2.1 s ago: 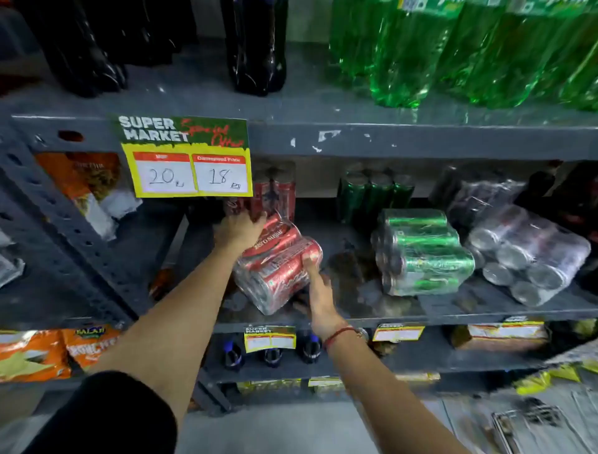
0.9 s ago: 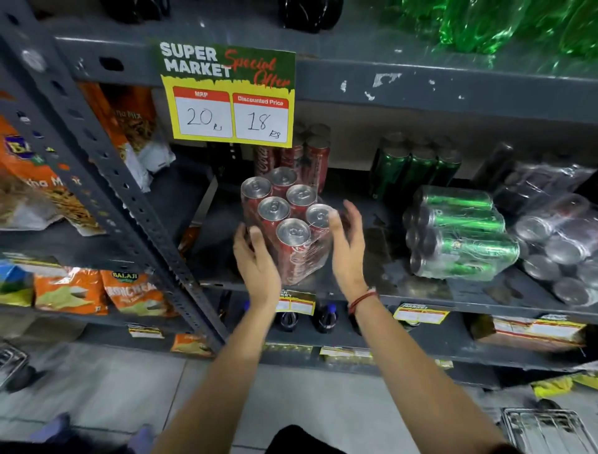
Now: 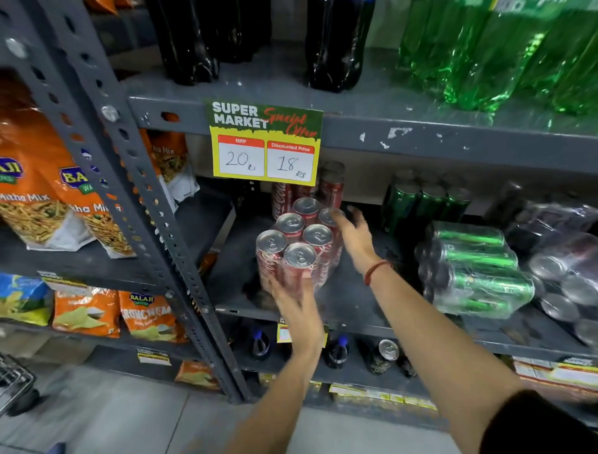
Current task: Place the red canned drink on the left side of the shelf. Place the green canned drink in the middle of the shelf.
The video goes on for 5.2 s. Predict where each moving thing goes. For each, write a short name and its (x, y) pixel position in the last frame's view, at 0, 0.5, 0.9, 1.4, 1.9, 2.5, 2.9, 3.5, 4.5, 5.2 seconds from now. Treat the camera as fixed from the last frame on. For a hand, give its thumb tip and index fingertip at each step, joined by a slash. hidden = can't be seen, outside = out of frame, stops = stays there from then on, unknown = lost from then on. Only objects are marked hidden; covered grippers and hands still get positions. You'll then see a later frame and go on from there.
green can six-pack: (474, 271) (474, 271) (474, 271) (474, 271) (477, 272) (468, 266) (414, 260) (413, 259) (436, 257) (428, 256)
left hand: (306, 268)/(270, 264) (267, 233)/(273, 238) (263, 231)/(271, 236) (323, 228)/(291, 212) (503, 250)/(476, 227) (527, 234)/(476, 229) (406, 210)/(405, 221) (390, 249)/(374, 251) (409, 224)/(421, 238) (556, 234)/(540, 223)
right hand: (330, 211)/(345, 209) (322, 236)/(346, 240) (328, 242)/(339, 240) (423, 236)/(426, 234) (500, 298)/(516, 294) (492, 306)/(498, 295) (449, 278)/(452, 257) (448, 218)/(451, 211) (468, 252)/(485, 254) outside

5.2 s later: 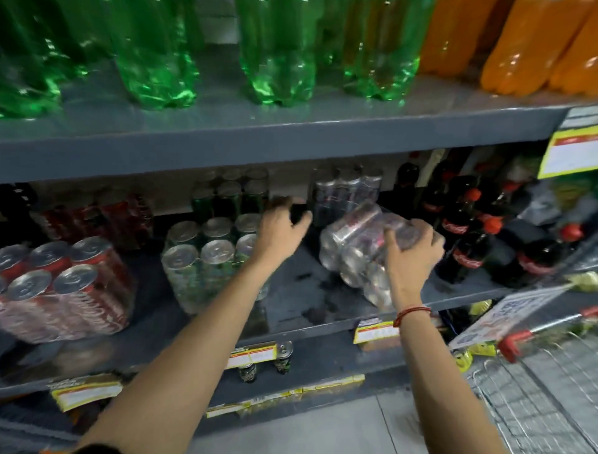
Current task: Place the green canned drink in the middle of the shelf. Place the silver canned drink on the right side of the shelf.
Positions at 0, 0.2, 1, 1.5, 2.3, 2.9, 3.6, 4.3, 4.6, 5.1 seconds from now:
silver Diet Coke can six-pack: (372, 253) (375, 254) (365, 244) (365, 246) (370, 247) (368, 245) (370, 244) (375, 264) (377, 265) (384, 262)
left hand: (308, 214)/(301, 204) (370, 220)/(350, 205) (353, 228)/(325, 220) (364, 273)/(339, 257) (344, 228)/(352, 240) (407, 286)/(347, 253) (351, 294)/(329, 259) (352, 311)/(327, 280) (355, 316)/(331, 290) (340, 313)/(325, 291)
right hand: (387, 228)/(411, 226) (391, 240)/(428, 255) (372, 260)/(413, 227) (422, 226)/(413, 226) (398, 266)/(392, 265) (404, 210)/(411, 209) (390, 282)/(404, 253) (399, 309)/(414, 275) (400, 310)/(414, 278) (394, 311)/(416, 296)

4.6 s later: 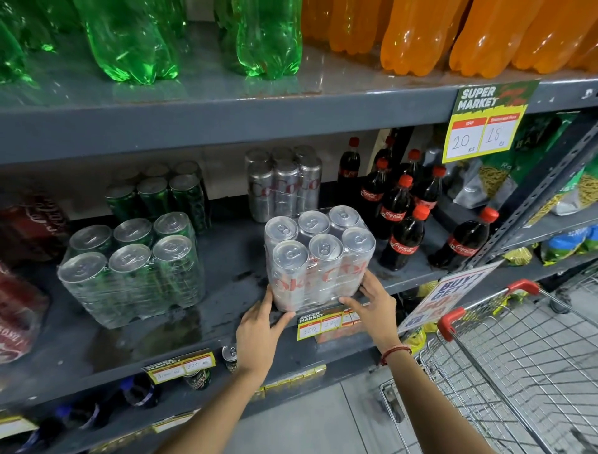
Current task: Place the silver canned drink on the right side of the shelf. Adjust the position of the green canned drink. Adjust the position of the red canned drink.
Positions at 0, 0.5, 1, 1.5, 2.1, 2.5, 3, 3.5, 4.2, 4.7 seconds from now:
red Coca-Cola can six-pack: (19, 313) (19, 313) (19, 313) (19, 313) (19, 313) (19, 313) (19, 313) (35, 290) (35, 314) (32, 312)
green can six-pack: (134, 269) (134, 269) (134, 269) (145, 272) (162, 294) (163, 296) (169, 294) stops
left hand: (295, 313)/(271, 288) (278, 311)/(263, 289) (119, 326)/(74, 311) (137, 324)/(95, 291) (141, 352)/(101, 313) (141, 359)/(102, 318) outside outside outside outside
right hand: (341, 302)/(352, 269) (334, 304)/(356, 287) (172, 312)/(214, 275) (187, 320)/(209, 272) (202, 342)/(220, 296) (203, 343)/(225, 299) (38, 377)/(63, 345) outside/(26, 316) outside/(16, 342) outside/(31, 354)

